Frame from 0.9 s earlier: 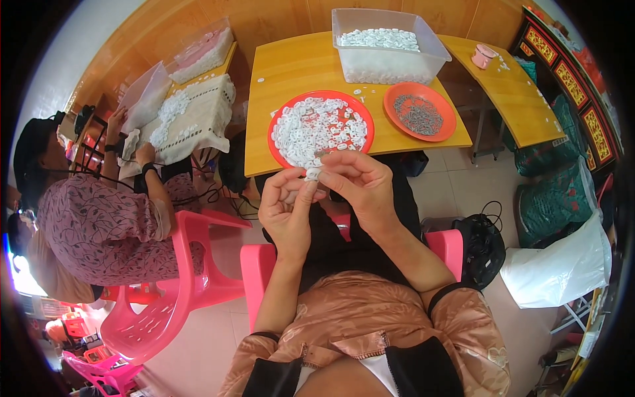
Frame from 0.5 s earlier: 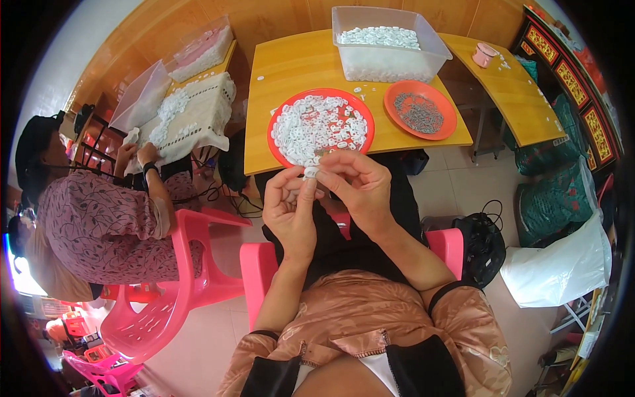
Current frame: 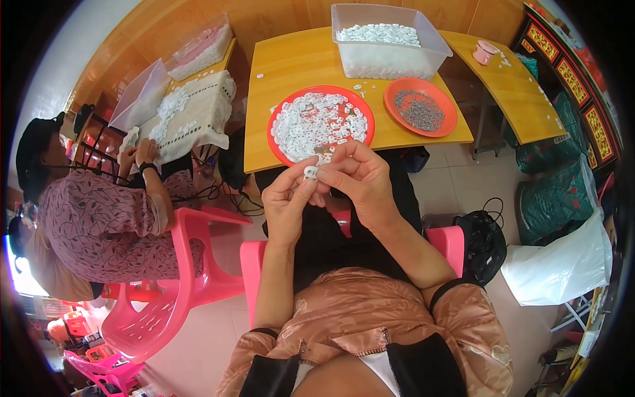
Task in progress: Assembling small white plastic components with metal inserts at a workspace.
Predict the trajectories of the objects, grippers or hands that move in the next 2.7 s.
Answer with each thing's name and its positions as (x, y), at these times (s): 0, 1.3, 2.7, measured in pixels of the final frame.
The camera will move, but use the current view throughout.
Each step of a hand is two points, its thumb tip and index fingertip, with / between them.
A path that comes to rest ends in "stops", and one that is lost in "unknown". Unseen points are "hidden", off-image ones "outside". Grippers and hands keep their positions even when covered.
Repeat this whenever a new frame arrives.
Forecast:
left hand: (317, 180)/(315, 160) (296, 181)/(309, 165) (293, 176)/(307, 162)
right hand: (328, 175)/(335, 164) (317, 193)/(318, 180) (316, 185)/(320, 180)

